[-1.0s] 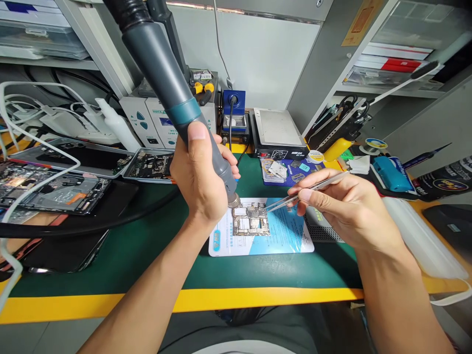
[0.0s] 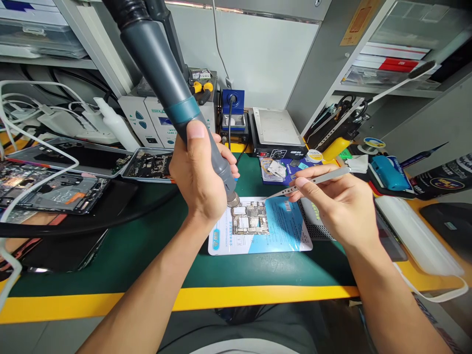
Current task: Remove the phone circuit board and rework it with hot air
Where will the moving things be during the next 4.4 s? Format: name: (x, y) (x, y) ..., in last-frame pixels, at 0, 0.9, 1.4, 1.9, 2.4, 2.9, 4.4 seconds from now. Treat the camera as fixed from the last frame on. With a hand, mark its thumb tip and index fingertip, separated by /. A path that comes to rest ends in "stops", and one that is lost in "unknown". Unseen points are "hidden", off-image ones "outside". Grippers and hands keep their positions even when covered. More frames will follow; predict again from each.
gray and teal hot air gun: (183, 111) (184, 112) (183, 112) (183, 111) (184, 111) (184, 111) (216, 134)
left hand: (182, 119)/(224, 145) (195, 121)/(223, 144) (193, 122)/(224, 144) (187, 118)/(225, 145) (194, 121)/(226, 145) (191, 118)/(225, 146) (213, 133)/(242, 163)
right hand: (295, 177)/(299, 179) (288, 181)/(295, 188) (279, 192)/(281, 199) (283, 195)/(289, 211) (277, 198)/(285, 210) (278, 192)/(308, 220) (275, 193)/(284, 211)

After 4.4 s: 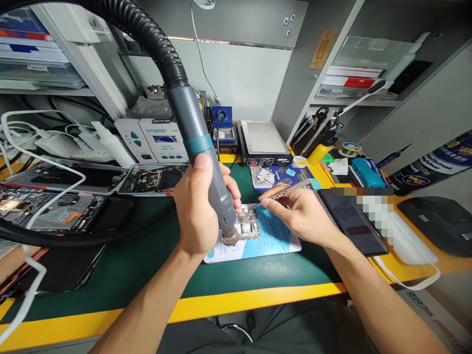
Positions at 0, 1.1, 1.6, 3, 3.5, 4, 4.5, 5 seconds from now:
gray and teal hot air gun: (201, 153) (173, 148) (170, 147) (167, 145) (198, 130) (193, 138) (197, 142) (198, 142)
metal tweezers: (285, 192) (285, 201) (284, 196) (278, 202) (285, 198) (281, 201) (274, 207) (278, 193)
left hand: (198, 154)/(227, 175) (180, 153)/(208, 166) (176, 151)/(205, 166) (172, 151)/(208, 167) (184, 126)/(226, 153) (172, 134)/(221, 160) (188, 135)/(227, 162) (189, 138)/(224, 163)
right hand: (261, 200)/(271, 215) (263, 211)/(264, 216) (262, 201)/(258, 205) (256, 205)/(274, 215) (278, 179)/(267, 205) (268, 201)/(268, 210) (260, 208)/(260, 216) (266, 196)/(260, 198)

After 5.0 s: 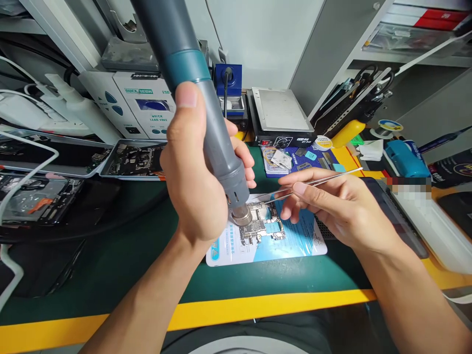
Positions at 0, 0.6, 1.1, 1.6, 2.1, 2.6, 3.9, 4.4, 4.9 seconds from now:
metal tweezers: (309, 184) (308, 187) (299, 198) stops
left hand: (180, 83)/(241, 136) (183, 77)/(239, 132) (180, 73)/(235, 131) (175, 84)/(237, 130) (181, 77)/(242, 129) (162, 51)/(228, 119) (185, 80)/(233, 134) (185, 75)/(235, 133) (180, 78)/(231, 130)
right hand: (292, 188)/(281, 189) (287, 196)/(288, 192) (275, 211)/(277, 210) (268, 221)/(274, 211) (268, 223)/(274, 211) (267, 220)/(273, 210) (271, 215)/(276, 212) (272, 214)/(276, 214) (272, 221)/(276, 215)

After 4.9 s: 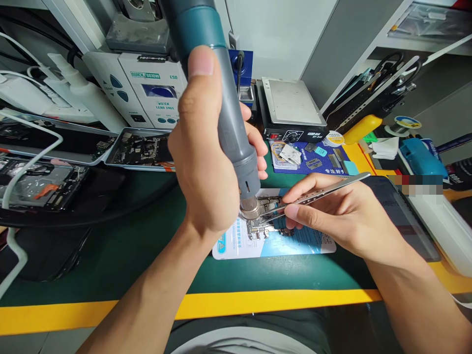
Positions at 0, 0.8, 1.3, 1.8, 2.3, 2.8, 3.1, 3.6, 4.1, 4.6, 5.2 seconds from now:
gray and teal hot air gun: (213, 79) (214, 80) (215, 81) (215, 82) (215, 84) (215, 84) (215, 85) (215, 85) (209, 84) (198, 74) (199, 74)
metal tweezers: (312, 196) (311, 196) (309, 196) (310, 195) (311, 196) (313, 196) (313, 196) (313, 196) (317, 193) (325, 187) (324, 186)
left hand: (198, 49)/(248, 116) (201, 50)/(250, 117) (196, 28)/(251, 117) unknown
right hand: (282, 217)/(287, 211) (278, 209)/(285, 212) (274, 212)/(287, 223) (276, 219)/(286, 220) (277, 219)/(286, 212) (279, 213)/(286, 212) (279, 212)/(285, 209) (279, 205)/(284, 211) (285, 201)/(290, 210) (292, 195)/(297, 204) (287, 192)/(292, 200)

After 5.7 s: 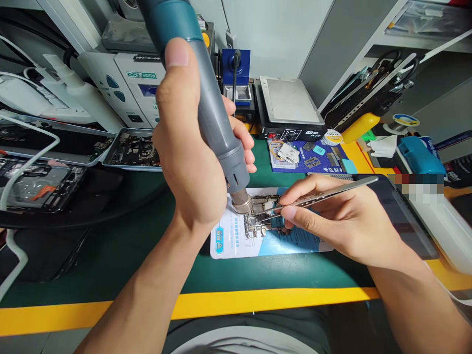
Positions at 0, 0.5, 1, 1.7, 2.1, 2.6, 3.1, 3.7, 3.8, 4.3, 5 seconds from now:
gray and teal hot air gun: (194, 76) (194, 77) (194, 78) (195, 80) (197, 80) (199, 77) (215, 80) (232, 66) (226, 68) (226, 74) (225, 78)
metal tweezers: (316, 198) (315, 198) (314, 198) (313, 196) (314, 190) (326, 183) (325, 180) (318, 180) stops
left hand: (187, 35)/(237, 108) (169, 34)/(238, 118) (163, 36)/(238, 121) (169, 33)/(237, 118) (177, 38)/(244, 112) (181, 49)/(245, 114) (204, 52)/(257, 116) (223, 42)/(264, 108) (203, 48)/(259, 109) (190, 53)/(264, 116) (202, 49)/(258, 116)
right hand: (279, 217)/(282, 210) (278, 222)/(282, 210) (278, 217)/(282, 209) (278, 214)/(287, 217) (283, 198)/(288, 206) (298, 191)/(303, 207) (298, 185)/(299, 201) (296, 187)/(296, 200) (296, 185)/(295, 200) (293, 187)/(294, 203) (292, 189)/(293, 202)

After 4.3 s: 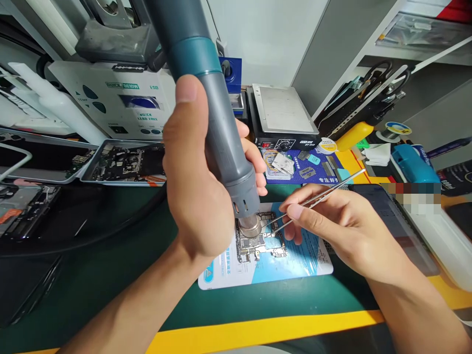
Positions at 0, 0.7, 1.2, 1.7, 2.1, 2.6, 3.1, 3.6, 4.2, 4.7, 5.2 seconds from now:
left hand: (162, 72)/(252, 140) (175, 67)/(245, 138) (178, 68)/(244, 135) (189, 76)/(249, 140) (190, 77)/(251, 137) (189, 73)/(249, 136) (191, 78)/(250, 138) (195, 76)/(250, 136) stops
right hand: (287, 209)/(289, 225) (286, 210)/(288, 225) (286, 210)/(288, 224) (284, 209)/(286, 223) (285, 210)/(286, 224) (282, 211)/(287, 229) (281, 212)/(284, 228) (282, 217)/(285, 225) (282, 213)/(286, 224) stops

